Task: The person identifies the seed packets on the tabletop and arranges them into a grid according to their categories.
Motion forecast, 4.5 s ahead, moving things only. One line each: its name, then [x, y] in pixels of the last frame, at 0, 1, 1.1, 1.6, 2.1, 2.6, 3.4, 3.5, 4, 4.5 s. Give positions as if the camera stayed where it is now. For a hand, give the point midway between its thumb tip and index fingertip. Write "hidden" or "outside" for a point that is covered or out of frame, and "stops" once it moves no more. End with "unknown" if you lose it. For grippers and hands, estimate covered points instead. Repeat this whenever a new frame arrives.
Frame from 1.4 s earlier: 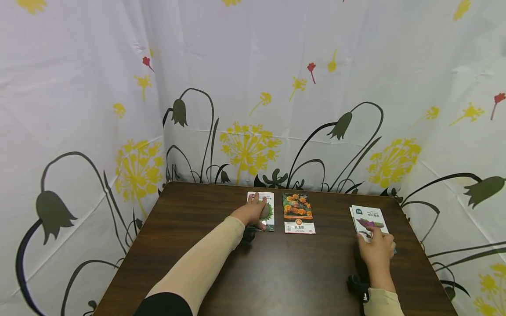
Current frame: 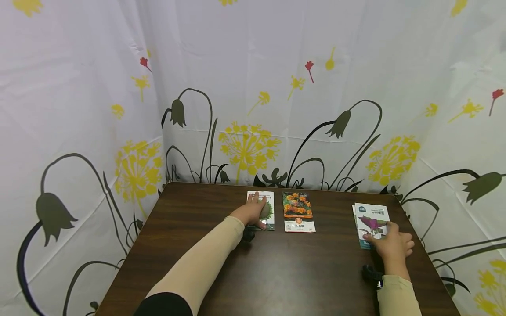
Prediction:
seed packet with magenta leaf picture: [374, 226] [376, 222] [374, 221] [347, 232] [344, 237] [343, 243] [341, 254] [340, 255] [335, 261] [330, 265]
right hand: [365, 228] [364, 226] [362, 225] [333, 232] [329, 238] [327, 242] [325, 254] [323, 257] [313, 258] [312, 261]

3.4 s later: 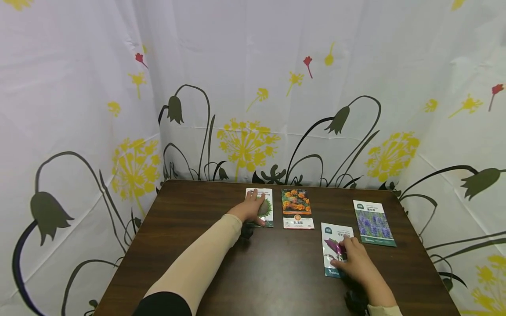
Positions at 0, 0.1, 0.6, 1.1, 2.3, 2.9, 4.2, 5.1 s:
seed packet with magenta leaf picture: [340, 250] [339, 251] [334, 257] [329, 261] [300, 268] [279, 272] [260, 268] [256, 263]
right hand: [324, 250] [322, 254] [312, 255] [311, 257] [283, 265] [262, 267] [244, 262] [244, 255]

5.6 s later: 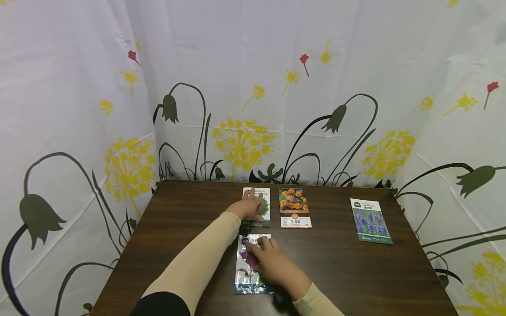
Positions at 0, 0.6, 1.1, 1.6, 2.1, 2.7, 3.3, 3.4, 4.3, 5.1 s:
right hand: [241, 254] [253, 244] [293, 220] [331, 214] [355, 213] [348, 221] [347, 222] [347, 222] [344, 224] [341, 228]

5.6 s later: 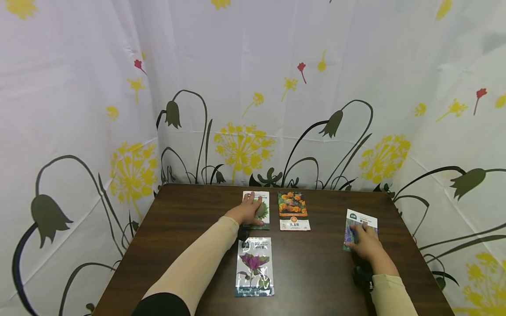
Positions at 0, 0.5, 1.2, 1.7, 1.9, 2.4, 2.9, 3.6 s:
lavender seed packet: [361, 232] [352, 241] [346, 248] [344, 251] [342, 252] [329, 258] [318, 262] [306, 267]
right hand: [337, 233] [330, 238] [325, 246] [322, 249] [320, 250] [307, 256] [295, 261] [283, 268]

